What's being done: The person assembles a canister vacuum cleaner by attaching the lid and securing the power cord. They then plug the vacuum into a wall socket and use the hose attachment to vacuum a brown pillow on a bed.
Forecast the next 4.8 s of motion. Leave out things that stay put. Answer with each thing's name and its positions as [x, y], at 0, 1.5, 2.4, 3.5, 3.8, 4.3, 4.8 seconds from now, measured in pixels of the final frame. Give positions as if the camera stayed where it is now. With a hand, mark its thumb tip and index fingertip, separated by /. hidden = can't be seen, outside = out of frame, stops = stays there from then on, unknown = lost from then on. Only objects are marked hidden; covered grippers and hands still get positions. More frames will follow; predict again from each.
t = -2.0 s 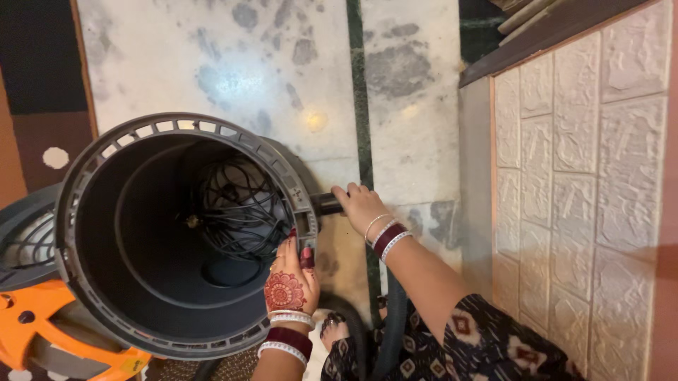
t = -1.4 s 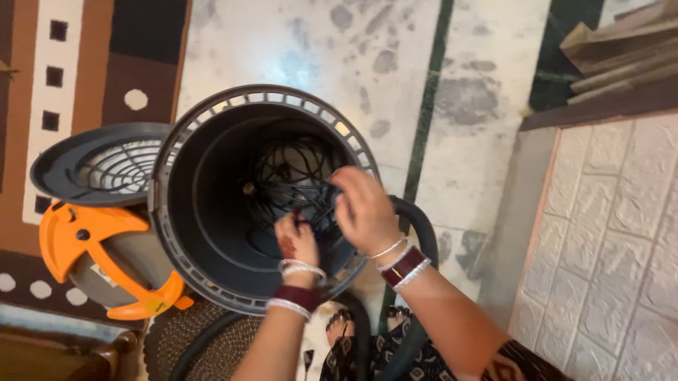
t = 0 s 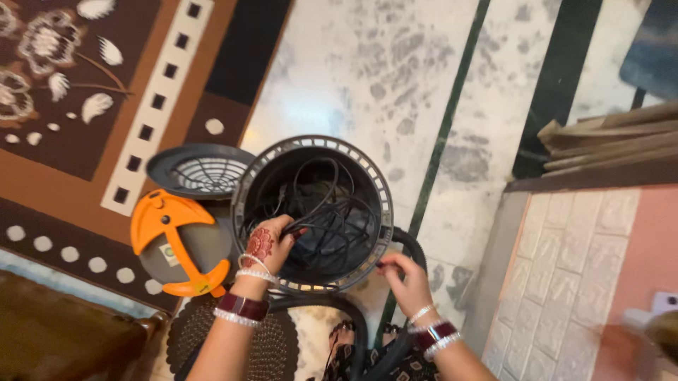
black power cord: [318, 217] outside [564, 153] hidden hidden hidden hidden
right hand: [386, 267]/[382, 263] outside unknown

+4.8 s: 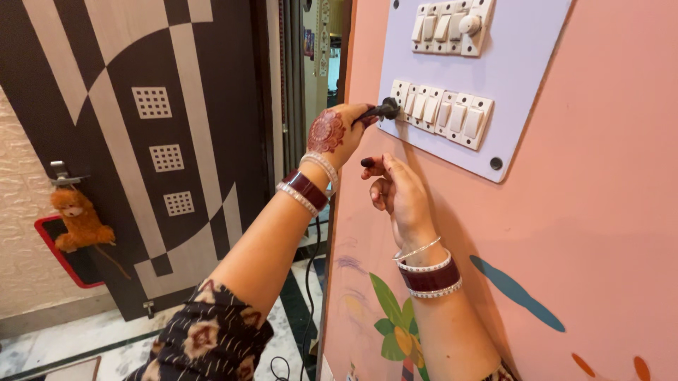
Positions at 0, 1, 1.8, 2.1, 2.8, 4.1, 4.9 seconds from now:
black power cord: [309, 275] outside outside outside outside outside outside
left hand: [366, 118]/[372, 109] outside outside outside outside outside outside
right hand: [391, 158]/[371, 164] [290, 380]/outside outside outside outside outside outside

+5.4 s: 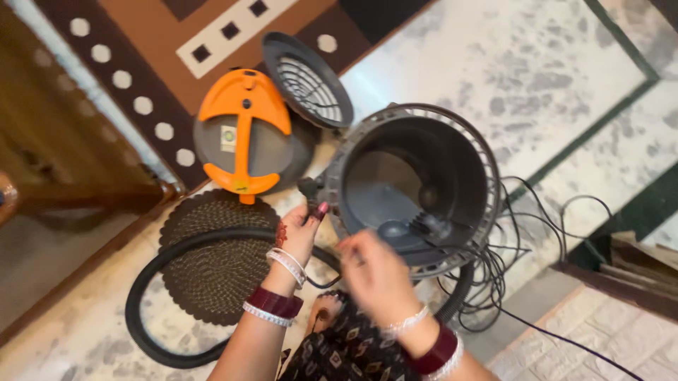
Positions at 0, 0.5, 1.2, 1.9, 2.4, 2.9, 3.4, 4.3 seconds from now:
grey vacuum canister: [411, 190] [418, 193] [456, 215] [427, 209] stops
black power cord: [493, 270] [343, 246] [408, 251] [467, 226] [234, 229] [229, 212] [258, 226] [509, 219]
round grey and white vacuum filter: [307, 81] [307, 81] [307, 81] [307, 81] [301, 82] [316, 93] [428, 157] [424, 213]
left hand: [327, 210]/[324, 207] [265, 217]/[251, 213] [346, 256]/[345, 236] [232, 246]/[233, 247] [238, 189]/[240, 191] [254, 188]/[257, 187] [293, 186]/[298, 189] [324, 215]/[326, 212]
right hand: [350, 258]/[351, 251] [342, 244]/[358, 223] [427, 304]/[413, 269] [377, 227]/[377, 204] [305, 136]/[315, 102] [308, 125]/[316, 120] [350, 240]/[354, 234] [375, 275]/[393, 271]

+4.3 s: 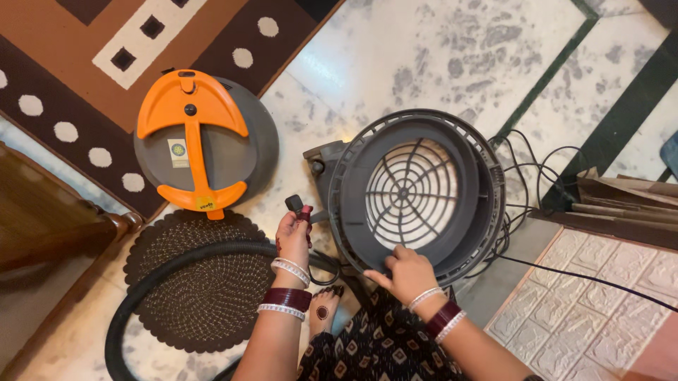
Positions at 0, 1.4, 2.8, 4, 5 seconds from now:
black power cord: [519, 196] [522, 182] [524, 187] [522, 187] [27, 281]
round grey and white vacuum filter: [410, 195] [421, 201] [416, 201] [426, 188] [426, 188]
left hand: [306, 219]/[307, 215] [328, 217]/[318, 213] [329, 212]/[324, 207] [278, 229]/[267, 237] outside
right hand: [374, 271]/[391, 263] [409, 227]/[412, 188] [410, 223]/[388, 196] [393, 189]/[401, 177] [206, 162]/[221, 144]

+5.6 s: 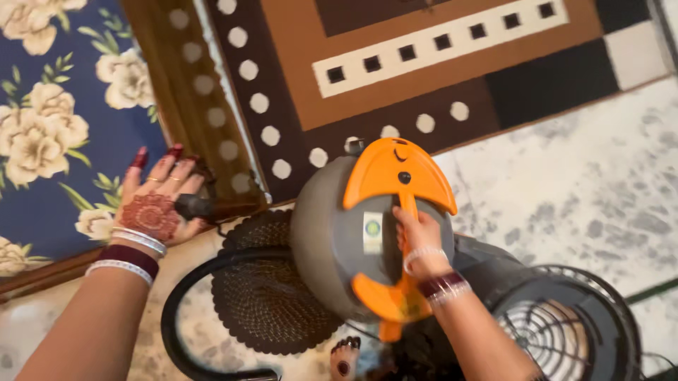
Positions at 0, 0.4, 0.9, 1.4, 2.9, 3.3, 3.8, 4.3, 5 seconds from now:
grey vacuum canister: [535, 312] [535, 312] [535, 312] [535, 312] [535, 312] [535, 312] [535, 312] [402, 301] [430, 311]
black power cord: [217, 228] [270, 269] [396, 375] [390, 379] [420, 374] [403, 329] [371, 375] [389, 363] outside
grey vacuum lid with orange handle: [381, 233] [578, 330] outside [596, 380] [558, 355] [561, 359] [556, 352] [516, 357] outside
left hand: [195, 219]/[193, 179] [275, 289]/[284, 278] [382, 317]/[379, 325] [373, 326]/[374, 333] [417, 322]/[411, 324] [426, 338]/[418, 344] [360, 331]/[361, 330] [369, 334]/[371, 331] [404, 362]/[405, 354]
right hand: [397, 210]/[401, 218] [632, 367]/[630, 355] outside outside outside/[591, 375] outside/[575, 367] outside/[582, 362] outside/[545, 365] outside

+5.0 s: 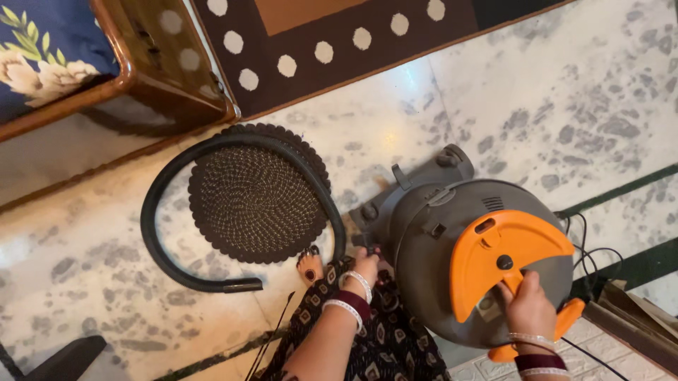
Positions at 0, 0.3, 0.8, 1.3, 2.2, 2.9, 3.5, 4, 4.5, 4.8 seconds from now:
grey vacuum canister: [403, 212] [374, 178] [330, 111] [365, 91] [368, 62] stops
black power cord: [588, 259] [576, 255] [466, 283] [491, 251] [579, 255] [510, 211] [501, 203] [498, 201] [497, 208] [506, 207]
grey vacuum lid with orange handle: [487, 265] [461, 235] [429, 129] [466, 81] [471, 72] stops
left hand: [377, 255]/[378, 249] [355, 236]/[358, 232] [311, 197]/[315, 191] [297, 175]/[307, 181] [367, 119]/[338, 88] [362, 77]/[351, 68] [377, 88]/[368, 73] [380, 91]/[371, 84] [384, 81]/[381, 87] [389, 87]/[383, 92]
right hand: [496, 283]/[521, 279] [466, 241]/[490, 244] [425, 114]/[454, 118] [470, 76]/[495, 53] [419, 139]/[429, 121] [429, 32]/outside [433, 32]/outside [434, 32]/outside [432, 34]/outside [398, 24]/[396, 12]

